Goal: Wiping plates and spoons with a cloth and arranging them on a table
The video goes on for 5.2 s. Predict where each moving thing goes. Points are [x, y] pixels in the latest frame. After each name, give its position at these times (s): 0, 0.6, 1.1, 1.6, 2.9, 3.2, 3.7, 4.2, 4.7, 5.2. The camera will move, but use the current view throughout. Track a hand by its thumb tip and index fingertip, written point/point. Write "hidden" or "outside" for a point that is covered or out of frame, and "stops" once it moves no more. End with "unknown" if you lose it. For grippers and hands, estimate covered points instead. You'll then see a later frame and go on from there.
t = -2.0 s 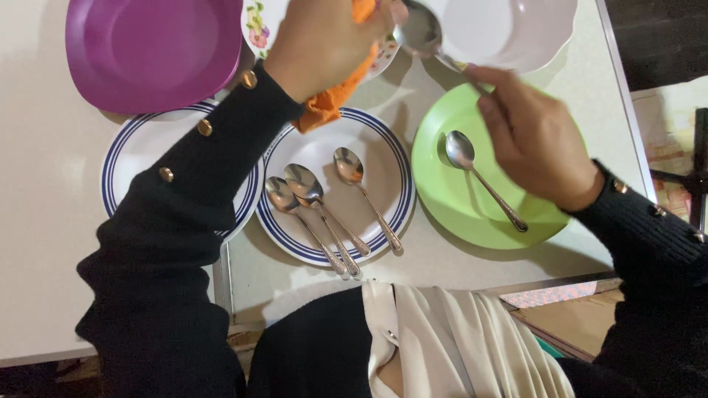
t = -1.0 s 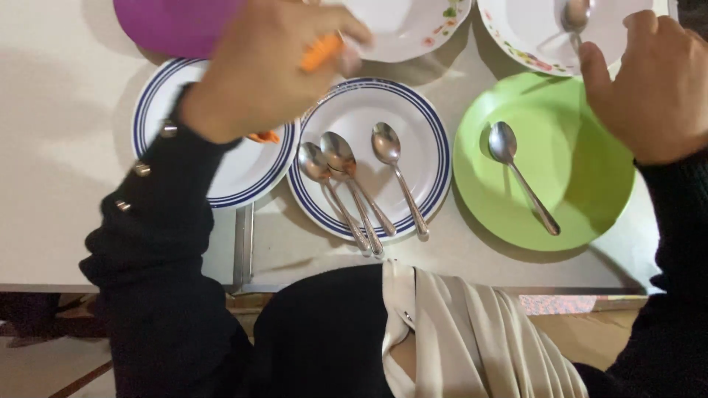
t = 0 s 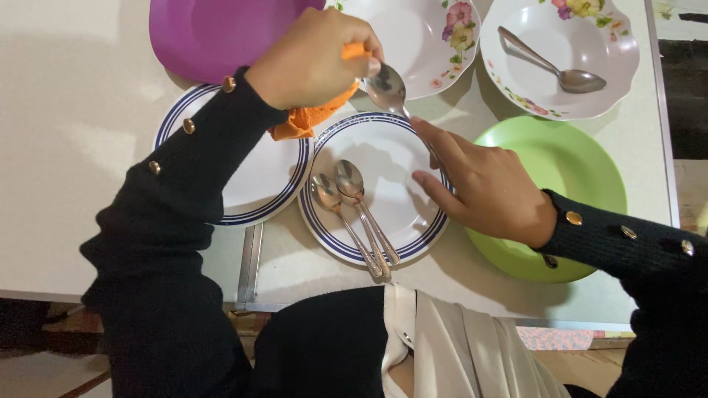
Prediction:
orange cloth: [315, 111] [291, 91] [293, 98] [298, 100] [282, 101] [268, 98] [260, 94] [260, 127] [261, 135] [342, 124]
metal spoon: [407, 116] [440, 49] [427, 60] [420, 71] [420, 71] [427, 54] [442, 53] stops
metal spoon: [370, 216] [370, 216] [370, 216] [370, 216] [370, 216] [370, 216] [370, 216] [370, 216] [374, 213] [371, 187]
left hand: [374, 64]/[374, 70] [337, 35]/[340, 28] [339, 45]/[343, 34] [346, 47]/[348, 37] [333, 31]/[319, 20] [313, 27]/[285, 12] [295, 17]/[316, 10] [351, 167]/[365, 151] [347, 162]/[352, 161] [349, 135]/[350, 136]
right hand: [420, 176]/[415, 120] [458, 79]/[455, 70] [434, 93]/[437, 72] unknown

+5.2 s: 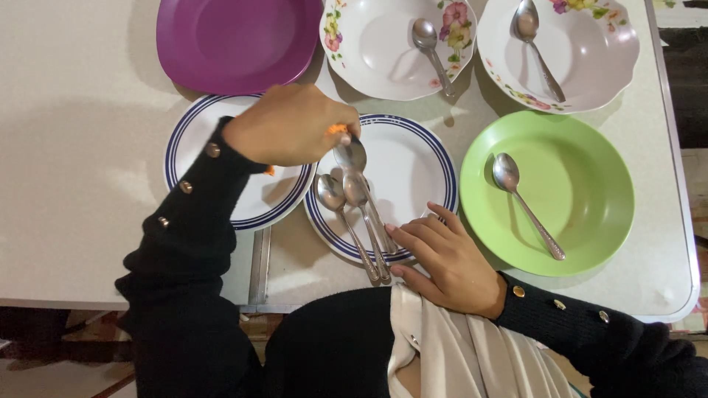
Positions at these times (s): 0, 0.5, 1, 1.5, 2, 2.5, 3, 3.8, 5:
orange cloth: [336, 130] [349, 171] [341, 177] [247, 111] [248, 110] [245, 113] [241, 125] [359, 181] [348, 162]
metal spoon: [366, 190] [416, 182] [382, 89] [282, 61] [283, 63] [281, 63] stops
metal spoon: [367, 226] [367, 226] [367, 226] [367, 226] [367, 226] [367, 226] [367, 226] [377, 215] [391, 204]
left hand: [344, 141]/[345, 142] [404, 134]/[387, 106] [366, 141]/[376, 135] [279, 72]/[288, 76] [286, 70]/[288, 78] [289, 73]/[271, 95] [279, 87]/[259, 92] [352, 197]/[358, 179] [379, 159]/[373, 158]
right hand: [392, 268]/[388, 232] [434, 261]/[432, 248] [419, 254]/[420, 238] [390, 277]/[381, 262] [392, 277]/[382, 264] [392, 276]/[382, 263] [392, 276]/[379, 262] [395, 259]/[393, 252] [417, 247]/[406, 244]

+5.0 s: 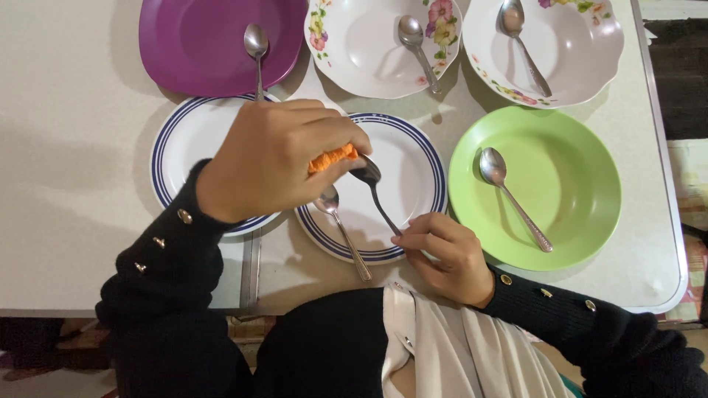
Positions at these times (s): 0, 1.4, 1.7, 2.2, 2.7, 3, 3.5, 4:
orange cloth: [332, 159] [369, 186] [370, 186] [371, 173] stops
metal spoon: [377, 201] [390, 213] [389, 214] [382, 208] stops
left hand: [363, 156]/[357, 155] [394, 175]/[398, 161] [393, 176]/[394, 163] [387, 173]/[377, 148] stops
right hand: [407, 243]/[395, 241] [405, 262]/[397, 270] [403, 265]/[396, 270] [401, 265]/[394, 270] [397, 272]/[391, 271] stops

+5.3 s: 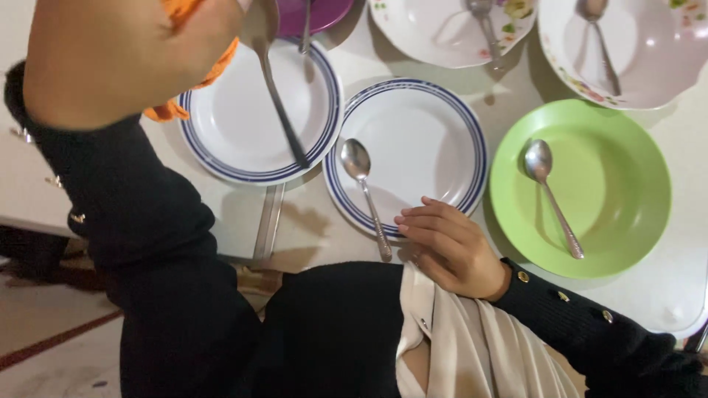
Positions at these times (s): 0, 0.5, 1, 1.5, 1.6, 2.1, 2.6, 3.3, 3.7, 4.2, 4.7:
orange cloth: [205, 72] [254, 120] [274, 121] [429, 187] [440, 180] [432, 194] [425, 211] [421, 213] [419, 213] [418, 212] [457, 200]
metal spoon: [306, 24] [306, 24] [306, 24] [306, 24] [306, 24] [306, 24] [312, 6] [314, 7] [309, 6] outside outside
metal spoon: [271, 83] [283, 149] [306, 154] [317, 141] stops
left hand: [206, 1]/[167, 57] [294, 104]/[301, 95] [311, 106]/[307, 83] [453, 140]/[450, 64] [482, 184]/[488, 97] outside [313, 5]/[298, 9] [315, 7]/[297, 6] [309, 7]/[301, 6] [289, 2]/outside outside
right hand: [414, 249]/[401, 231] [413, 247]/[397, 235] [412, 248]/[398, 233] [407, 245]/[484, 151] [419, 211]/[476, 141] [418, 213]/[483, 151] [408, 236]/[467, 182] [405, 236]/[460, 184] [405, 237]/[457, 184] [403, 238]/[452, 187] [429, 215]/[490, 185]

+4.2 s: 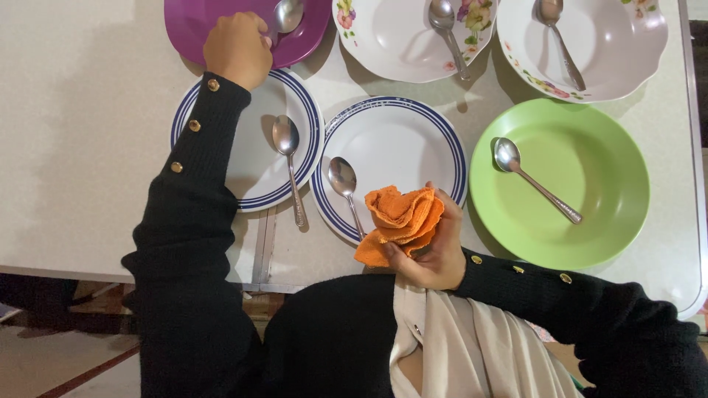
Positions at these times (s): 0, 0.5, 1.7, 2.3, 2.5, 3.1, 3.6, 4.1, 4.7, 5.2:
orange cloth: [400, 221] [430, 206] [397, 192] [448, 172] [421, 190] [433, 188] [468, 178] [407, 197] [428, 198] [432, 212]
metal spoon: [274, 33] [278, 7] [370, 198] [367, 171] [387, 194] [392, 193] [404, 177] [402, 187] [400, 199] [393, 204]
left hand: [263, 39]/[267, 32] [255, 20]/[274, 19] [343, 209]/[348, 206] [325, 173]/[329, 186] [359, 211]/[365, 214] [336, 201]/[352, 206] [359, 181]/[376, 180] [367, 209]/[363, 203] [346, 198]/[363, 204] [344, 208]/[365, 208]
right hand: [390, 247]/[429, 194] [408, 223]/[456, 189] [396, 192]/[393, 182] [430, 169]/[436, 159] [424, 183]/[407, 181] [420, 186]/[429, 178] [462, 160]/[452, 159] [395, 235]/[396, 164] [421, 186]/[436, 185] [426, 204]/[457, 212]

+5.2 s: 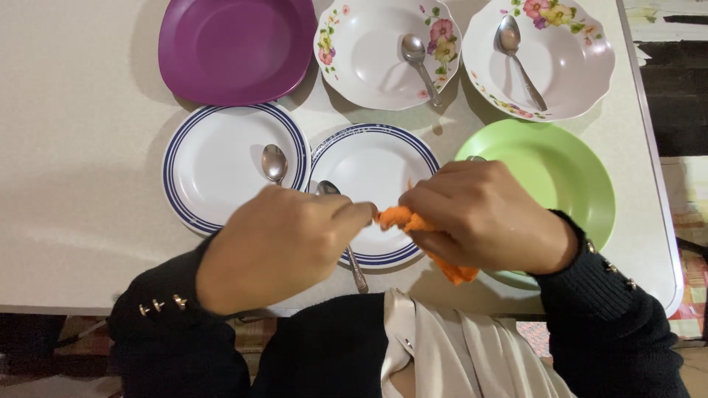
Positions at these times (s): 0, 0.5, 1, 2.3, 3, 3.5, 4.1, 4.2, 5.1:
orange cloth: [415, 224] [439, 230] [425, 246] [440, 234] [422, 220] [492, 228] [462, 222] [473, 202] [438, 245]
metal spoon: [375, 216] [375, 211] hidden [383, 206] [397, 209] [440, 211] hidden hidden [403, 177]
left hand: [333, 225]/[352, 224] [324, 222]/[357, 205] [362, 224]/[360, 234] [359, 199]/[366, 192] [380, 198]/[372, 198] [415, 241]/[426, 222] [418, 243]/[416, 235] [429, 222]/[435, 214] [408, 186]/[402, 151]
right hand: [408, 218]/[437, 223] [418, 222]/[438, 221] [408, 227]/[415, 229] [423, 226]/[427, 214] [427, 200]/[417, 205] [488, 238]/[486, 183] [469, 222]/[443, 188] [494, 186]/[460, 161] [408, 218]/[417, 248]

